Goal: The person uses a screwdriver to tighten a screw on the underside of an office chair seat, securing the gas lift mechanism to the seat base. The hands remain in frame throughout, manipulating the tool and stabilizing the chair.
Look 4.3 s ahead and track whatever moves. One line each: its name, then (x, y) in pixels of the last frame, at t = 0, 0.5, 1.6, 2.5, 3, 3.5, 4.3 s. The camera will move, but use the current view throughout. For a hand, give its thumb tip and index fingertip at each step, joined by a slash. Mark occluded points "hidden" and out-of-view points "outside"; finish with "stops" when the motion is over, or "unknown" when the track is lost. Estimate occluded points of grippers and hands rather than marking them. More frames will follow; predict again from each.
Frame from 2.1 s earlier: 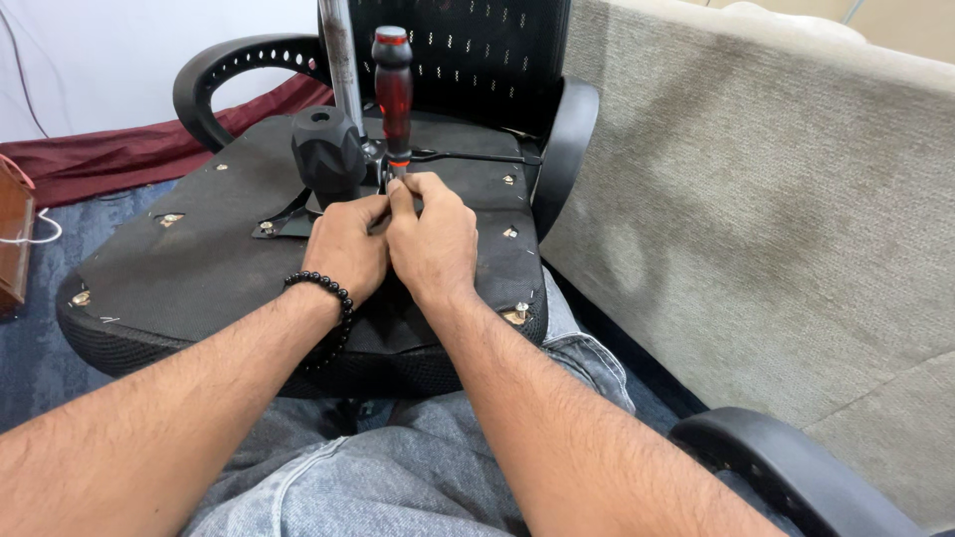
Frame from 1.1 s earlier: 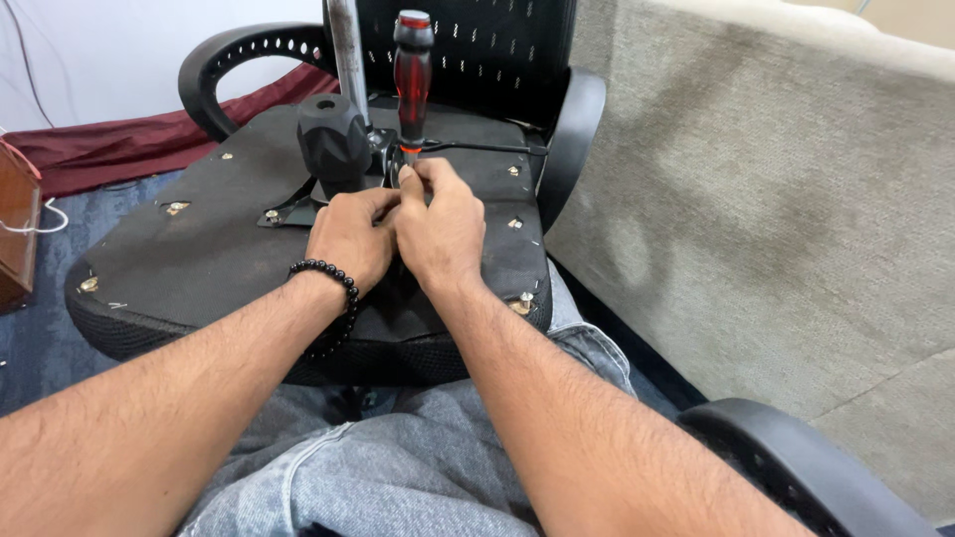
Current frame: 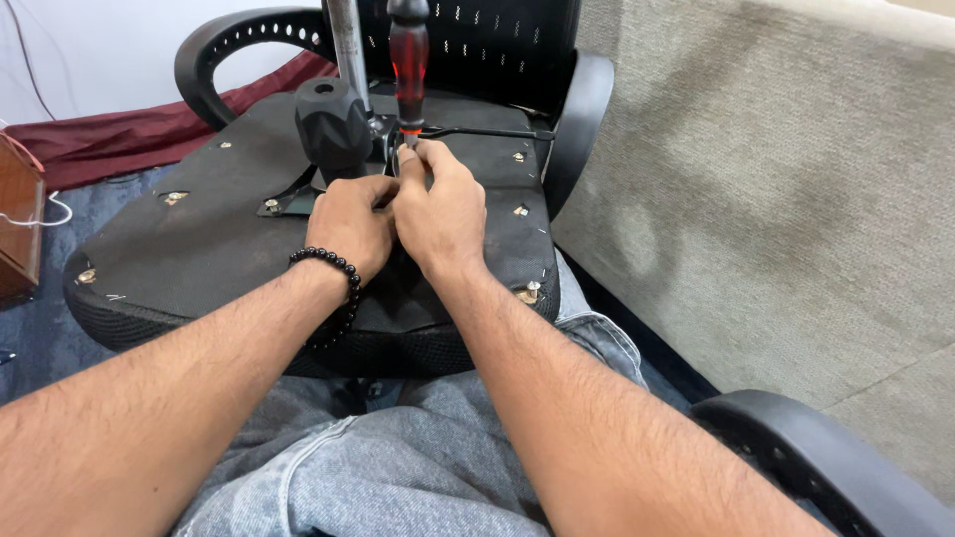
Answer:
red and black screwdriver: (410, 94) (397, 91) (402, 92) (391, 91) (385, 95) (397, 90) (426, 88)
right hand: (405, 152)/(410, 151) (403, 152)/(404, 147) (397, 152)/(409, 144) (401, 149)/(396, 150) (385, 157)/(405, 164) (393, 155)/(413, 147) (412, 142)/(417, 146)

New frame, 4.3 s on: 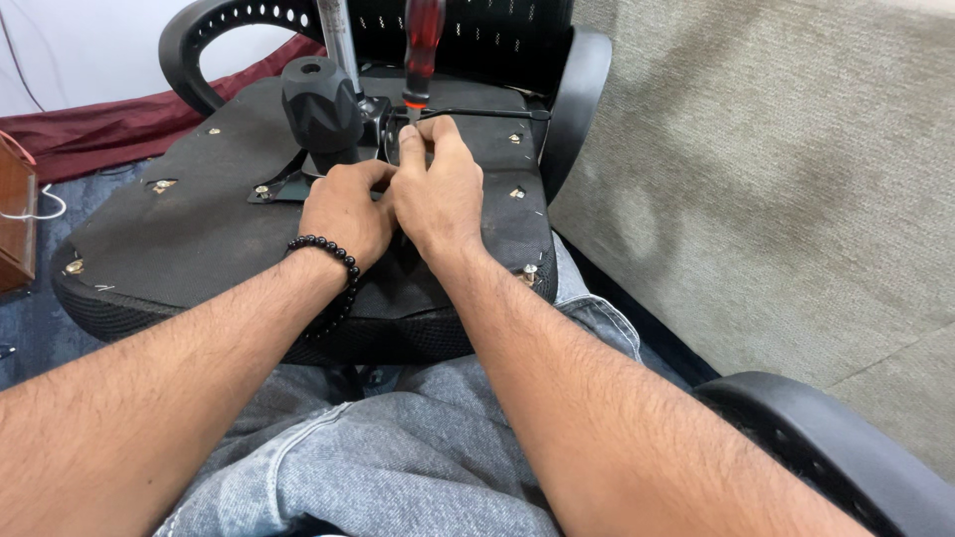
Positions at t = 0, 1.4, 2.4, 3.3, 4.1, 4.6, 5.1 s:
red and black screwdriver: (419, 69) (410, 70) (386, 70) (398, 66) (381, 65) (373, 69) (361, 69)
right hand: (406, 124)/(411, 129) (398, 128)/(412, 140) (388, 133)/(402, 141) (390, 130)/(413, 130) (388, 131)/(396, 143) (380, 123)/(398, 133) (378, 130)/(397, 131)

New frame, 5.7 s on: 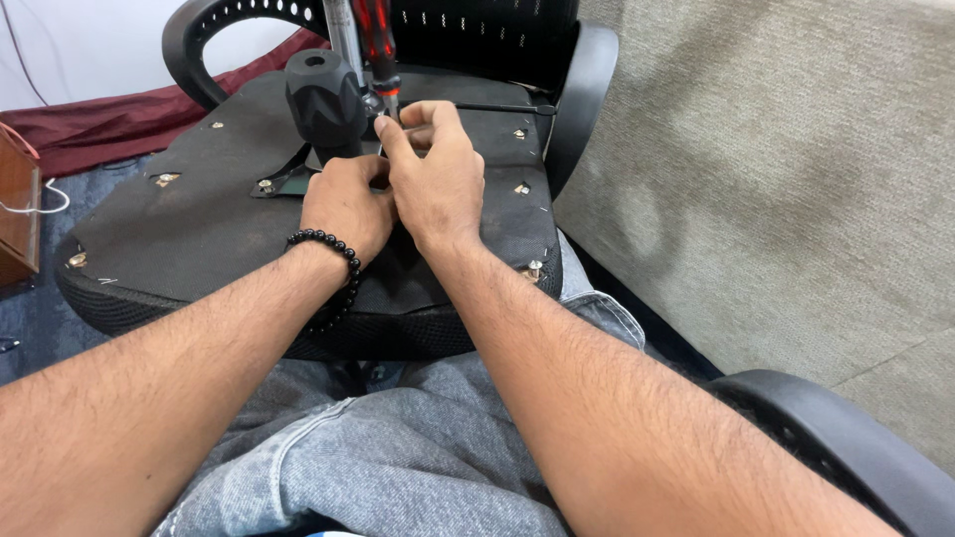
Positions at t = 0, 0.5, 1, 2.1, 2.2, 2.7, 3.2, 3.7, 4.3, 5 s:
red and black screwdriver: (382, 60) (397, 56) (403, 59) (402, 58) (409, 57) (373, 59) (362, 61) (344, 62) (351, 60) (393, 59)
right hand: (386, 126)/(405, 125) (398, 117)/(393, 125) (391, 117)/(411, 126) (396, 116)/(407, 126) (402, 114)/(409, 123) (383, 118)/(396, 130) (377, 124)/(394, 128) (379, 115)/(379, 121) (382, 124)/(382, 125) (386, 117)/(396, 119)

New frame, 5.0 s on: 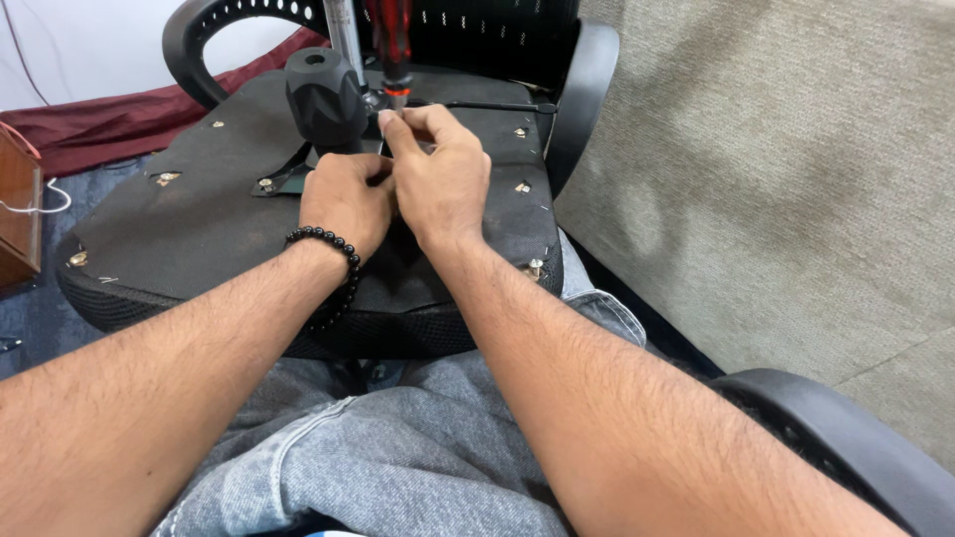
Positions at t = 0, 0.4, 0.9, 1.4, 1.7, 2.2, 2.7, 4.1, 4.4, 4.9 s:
red and black screwdriver: (394, 57) (388, 56) (375, 54) (377, 54) (383, 56) (393, 58) (399, 56) (388, 59) (386, 59) (373, 66)
left hand: (400, 177)/(396, 170) (389, 182)/(393, 170) (397, 192)/(394, 175) (388, 190)/(393, 185) (401, 184)/(398, 175) (389, 192)/(394, 179) (404, 181)/(401, 174) (400, 189)/(396, 175) stops
right hand: (386, 114)/(396, 116) (389, 112)/(389, 109) (388, 125)/(390, 126) (392, 125)/(379, 125) (390, 123)/(394, 127) (390, 122)/(387, 121) (394, 120)/(401, 125) (388, 120)/(403, 128) (385, 121)/(388, 125) (375, 121)/(395, 131)

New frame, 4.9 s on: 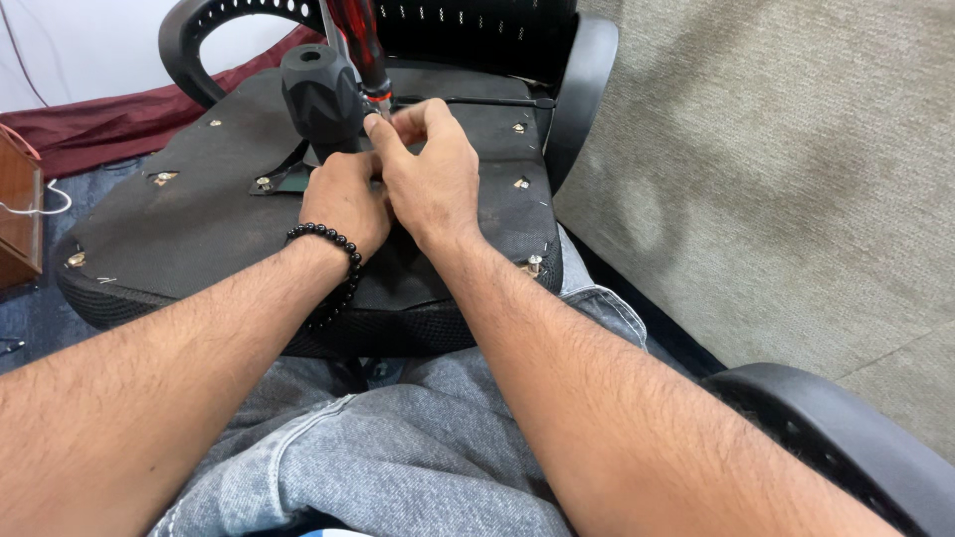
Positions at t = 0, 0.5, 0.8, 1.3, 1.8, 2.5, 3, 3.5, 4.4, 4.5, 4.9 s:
red and black screwdriver: (369, 61) (371, 55) (398, 57) (393, 60) (385, 58) (359, 64) (361, 68) (383, 67) (364, 64) (356, 65) (350, 67)
right hand: (371, 117)/(392, 126) (382, 119)/(391, 123) (388, 118)/(387, 112) (388, 124)/(403, 128) (388, 119)/(394, 116) (385, 135)/(377, 126) (379, 135)/(376, 123) (382, 133)/(394, 135) (387, 130)/(389, 124) (385, 135)/(386, 128) (380, 141)/(388, 137)

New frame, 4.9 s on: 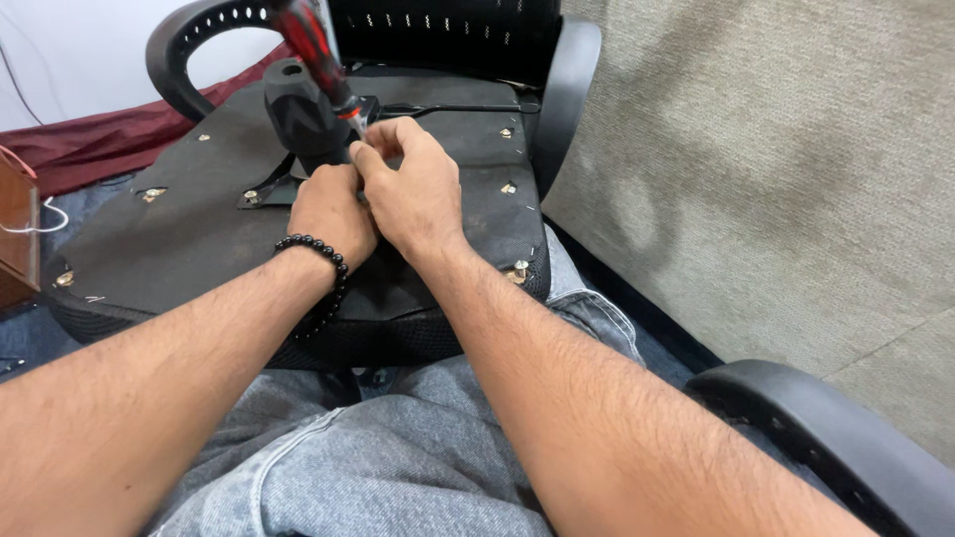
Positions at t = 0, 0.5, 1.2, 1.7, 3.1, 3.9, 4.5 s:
red and black screwdriver: (328, 78) (373, 68) (379, 77) (372, 78) (370, 76) (400, 78) (383, 77)
right hand: (361, 150)/(370, 145) (375, 135)/(386, 136) (367, 132)/(382, 131) (370, 135)/(366, 130) (369, 128)/(375, 130) (382, 126)/(383, 132) (383, 133)/(383, 132)

